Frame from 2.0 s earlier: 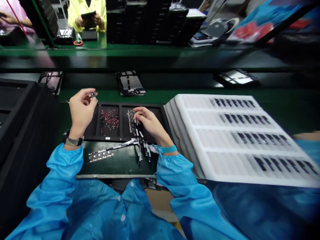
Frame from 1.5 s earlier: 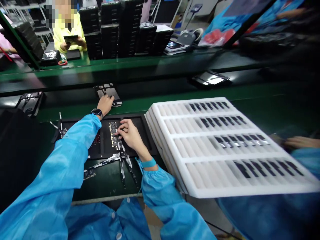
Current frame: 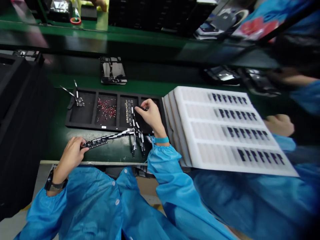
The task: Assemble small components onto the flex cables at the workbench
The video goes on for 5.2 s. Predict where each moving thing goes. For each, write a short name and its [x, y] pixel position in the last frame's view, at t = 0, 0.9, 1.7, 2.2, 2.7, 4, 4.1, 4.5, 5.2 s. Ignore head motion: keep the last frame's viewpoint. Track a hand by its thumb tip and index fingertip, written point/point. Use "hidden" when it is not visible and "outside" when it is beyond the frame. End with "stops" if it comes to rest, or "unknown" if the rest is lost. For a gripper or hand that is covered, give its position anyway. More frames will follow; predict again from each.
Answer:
black flex cable with small circuit board: hidden [84, 144] [105, 132] [110, 120] [112, 126] [113, 128] [111, 126] [72, 99] [70, 97]
left hand: [86, 147]/[85, 146] [86, 145]/[81, 148] [109, 126]/[106, 133] [110, 121]/[112, 119] [111, 124]/[113, 124] [113, 127]/[113, 126] [112, 125]/[111, 124] [69, 96]/[68, 94] [69, 98]/[67, 95]
right hand: [137, 108]/[142, 107] [133, 106]/[136, 105] [120, 115]/[120, 117] [115, 123]/[115, 124] [112, 126]/[115, 128] [112, 129]/[114, 130] [113, 125]/[114, 125] [110, 116]/[108, 116] [109, 115]/[107, 116]

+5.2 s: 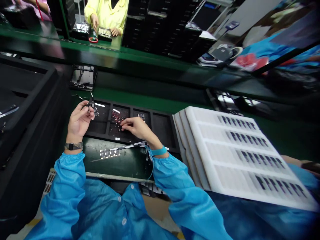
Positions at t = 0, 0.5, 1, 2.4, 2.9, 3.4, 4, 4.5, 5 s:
black flex cable with small circuit board: [91, 106] [113, 116] [121, 124] [121, 126] [134, 85] [245, 64] [240, 93] [237, 93] [232, 94]
left hand: [90, 106]/[87, 103] [114, 117]/[109, 113] [122, 124]/[116, 121] [124, 126]/[116, 124] [126, 91]/[127, 84] [220, 79]/[224, 78] [218, 90]/[224, 89] [121, 134]/[120, 133] [101, 155]/[102, 151]
right hand: [122, 127]/[120, 127] [120, 128]/[120, 132] [121, 128]/[121, 131] [120, 129]/[120, 131] [154, 118]/[151, 120] [149, 119]/[149, 121] [155, 115]/[153, 119] [160, 117]/[157, 120] [270, 153]/[255, 156]

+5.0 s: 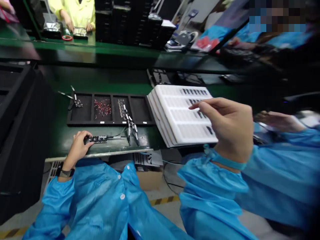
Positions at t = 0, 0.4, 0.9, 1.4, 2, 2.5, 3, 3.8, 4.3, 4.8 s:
black flex cable with small circuit board: [175, 70] [168, 70] stops
black flex cable with small circuit board: hidden hidden hidden hidden hidden [98, 138] [67, 126] [89, 101] [93, 103] [88, 105]
small black plastic module: hidden hidden [209, 125] [213, 124] [153, 105] [140, 113] hidden hidden hidden hidden
left hand: [91, 142]/[91, 139] [92, 138]/[89, 139] [93, 137]/[90, 135] [92, 138]/[88, 138] [87, 137]/[86, 140] [97, 142]/[98, 145] [76, 126]/[75, 127] [95, 102]/[93, 102] [97, 102]/[96, 101] [91, 107]/[91, 104]
right hand: [193, 102]/[189, 108] [213, 105]/[211, 106] [212, 128]/[204, 122] [211, 129]/[212, 122] [152, 112]/[151, 100] [141, 105]/[136, 114] [126, 106]/[128, 108] [112, 111]/[115, 110] [112, 108]/[113, 111] [114, 107]/[116, 110]

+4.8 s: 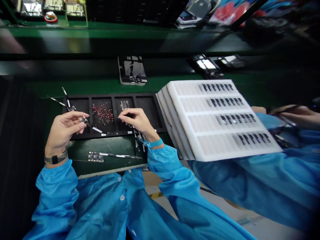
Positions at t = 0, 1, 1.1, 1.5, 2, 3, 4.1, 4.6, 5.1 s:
black flex cable with small circuit board: [84, 121] [106, 127] [105, 128] [106, 127] [107, 131] [57, 111] [98, 119] stops
left hand: [89, 124]/[87, 118] [108, 130]/[108, 126] [108, 130]/[107, 126] [108, 130]/[107, 127] [110, 134]/[107, 131] [56, 108]/[55, 106] [99, 119]/[93, 115] [101, 120]/[94, 117] [102, 120]/[94, 118]
right hand: [118, 117]/[120, 120] [108, 130]/[110, 131] [108, 129]/[110, 131] [106, 129]/[109, 131] [107, 134]/[110, 134] [103, 130]/[101, 131] [104, 123]/[105, 124] [102, 121]/[104, 122] [102, 120]/[104, 122]

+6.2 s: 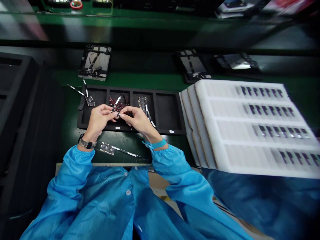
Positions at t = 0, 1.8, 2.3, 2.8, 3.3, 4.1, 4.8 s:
black flex cable with small circuit board: [117, 114] [195, 62] [180, 74] stops
strip of joined flex cable boards: [107, 149] [107, 149] [107, 149] [108, 151] [108, 144] [110, 141] [110, 141]
left hand: [122, 113]/[112, 111] [192, 70]/[191, 66] [122, 97]/[122, 96] [105, 147]/[108, 141] [105, 144]/[103, 142] [105, 144]/[103, 145] [105, 143]/[105, 145]
right hand: [117, 114]/[120, 116] [168, 93]/[164, 92] [165, 94]/[167, 94] [148, 99]/[150, 99] [141, 105]/[143, 104] [137, 108]/[138, 110] [132, 114]/[133, 116]

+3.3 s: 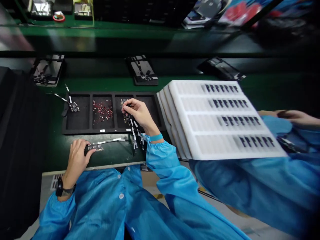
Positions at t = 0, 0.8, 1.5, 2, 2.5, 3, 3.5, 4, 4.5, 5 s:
black flex cable with small circuit board: hidden hidden hidden [90, 145] [90, 147] [97, 134] [109, 125] [109, 127] [108, 125] [72, 107]
left hand: [93, 148]/[91, 146] [93, 147]/[91, 148] [92, 147]/[92, 149] [92, 145]/[93, 147] [92, 148]/[92, 150] [99, 136]/[100, 131] [110, 126]/[108, 125] [111, 128]/[108, 127] [110, 126]/[107, 124] [73, 106]/[71, 105]
right hand: [122, 107]/[124, 106] [118, 110]/[120, 112] [114, 116]/[116, 118] [115, 119]/[116, 120] [113, 119]/[115, 120] [107, 130]/[111, 130] [108, 128]/[111, 129] [109, 130]/[111, 130] [109, 127]/[109, 125] [111, 120]/[109, 119]

